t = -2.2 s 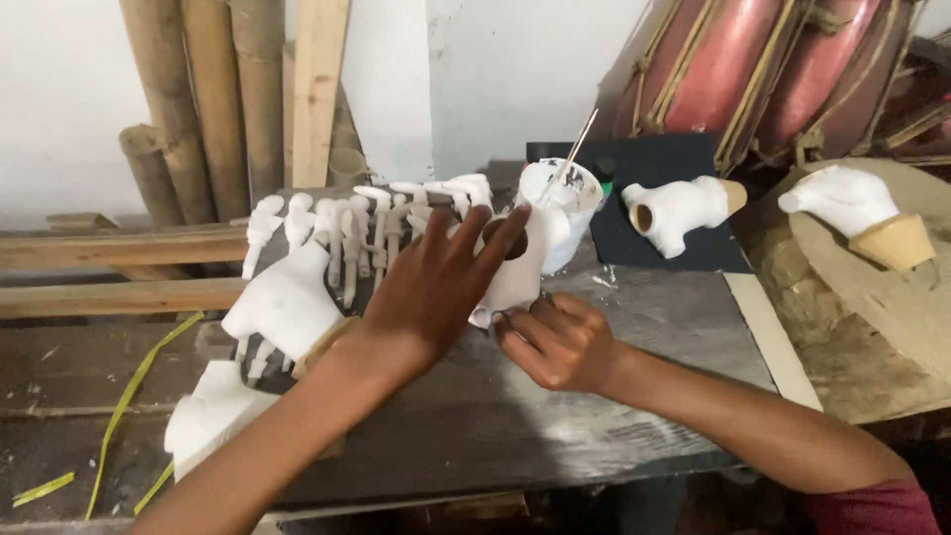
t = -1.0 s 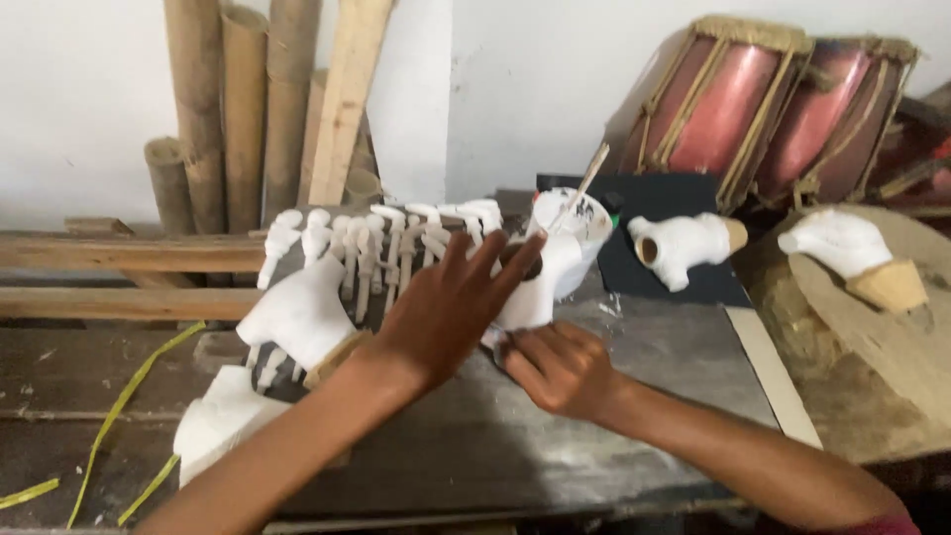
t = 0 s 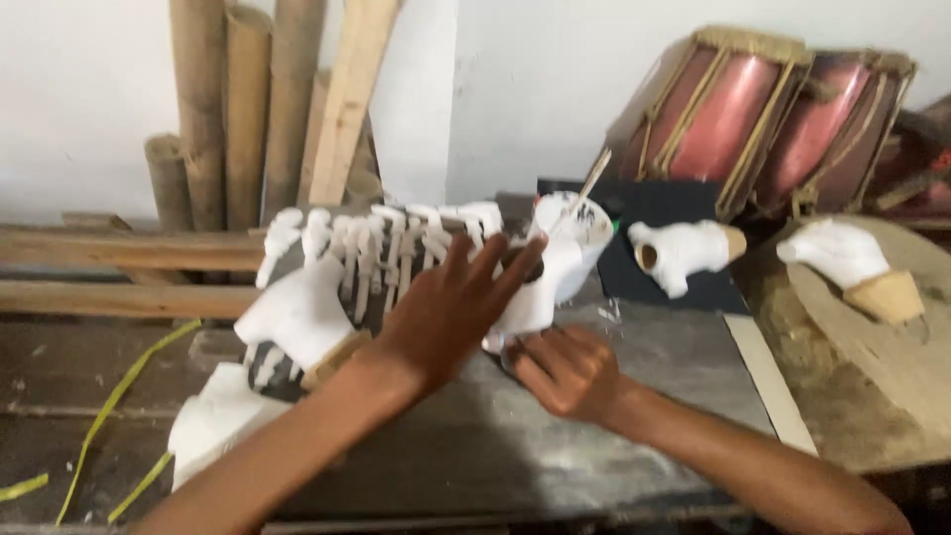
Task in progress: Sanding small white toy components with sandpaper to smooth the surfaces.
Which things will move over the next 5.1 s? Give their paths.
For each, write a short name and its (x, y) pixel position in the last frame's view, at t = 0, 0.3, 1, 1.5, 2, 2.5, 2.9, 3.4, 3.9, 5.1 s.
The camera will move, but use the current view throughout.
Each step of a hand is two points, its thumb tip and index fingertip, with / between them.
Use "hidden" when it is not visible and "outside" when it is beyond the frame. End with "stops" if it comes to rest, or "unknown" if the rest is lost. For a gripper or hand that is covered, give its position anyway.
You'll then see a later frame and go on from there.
small gray-blue sandpaper piece: (505, 355) (505, 351) (521, 348) (530, 348) (532, 352) (533, 353) (542, 357) (542, 354) (528, 358) (518, 355)
left hand: (447, 309)/(531, 248) (447, 305)/(526, 248) (451, 304)/(531, 247) (452, 309)/(530, 248) (469, 322)/(532, 250) (472, 323)/(529, 252) (478, 328)/(533, 251) (483, 330)/(534, 248) (479, 331)/(534, 246) (460, 313)/(530, 247)
right hand: (509, 341)/(526, 362) (515, 348)/(529, 362) (522, 335)/(539, 354) (535, 333)/(550, 356) (533, 332)/(550, 354) (535, 334)/(554, 356) (539, 326)/(565, 357) (535, 333)/(550, 347) (524, 335)/(541, 355) (520, 338)/(531, 353)

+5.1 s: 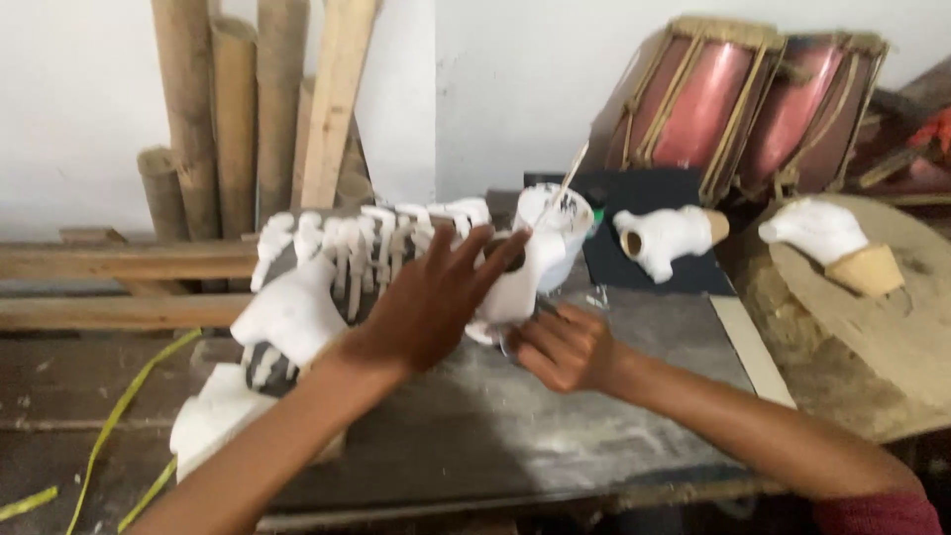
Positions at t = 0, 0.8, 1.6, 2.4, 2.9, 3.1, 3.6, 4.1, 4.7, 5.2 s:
small gray-blue sandpaper piece: (508, 345) (508, 347) (501, 351) (512, 338) (511, 348) (517, 348) (549, 337) (541, 337) (557, 332) (557, 326)
right hand: (509, 328)/(521, 343) (506, 328)/(515, 342) (504, 331)/(511, 344) (510, 328)/(520, 327) (510, 342)/(522, 341) (515, 343)/(524, 337) (531, 324)/(546, 327) (536, 337)/(540, 329) (531, 318)/(547, 319) (532, 307)/(544, 314)

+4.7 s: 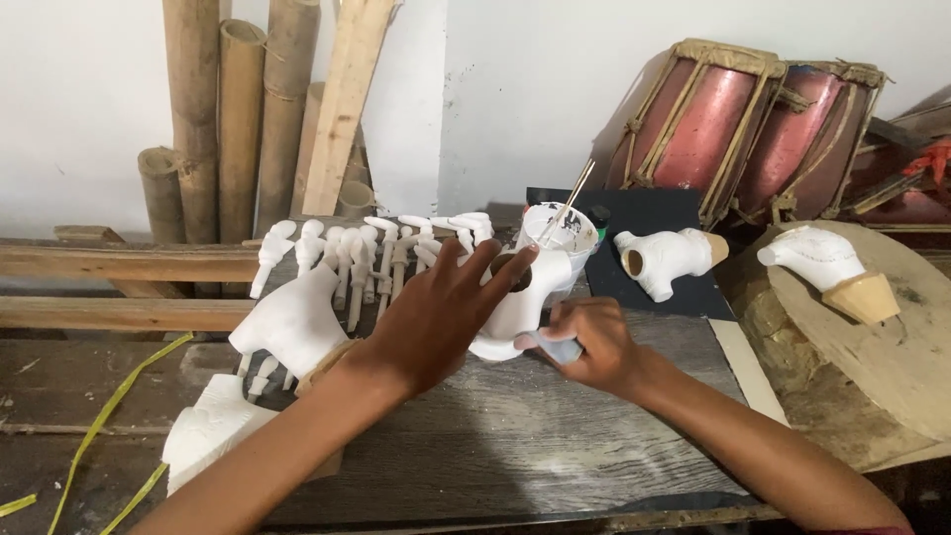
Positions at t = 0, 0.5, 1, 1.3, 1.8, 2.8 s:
small gray-blue sandpaper piece: (557, 348) (558, 343) (567, 326) (548, 347) (517, 357) (513, 359)
right hand: (531, 333)/(548, 334) (533, 322)/(545, 329) (523, 319)/(548, 316) (527, 332)/(548, 340) (515, 356)/(527, 362) (514, 348)/(519, 355)

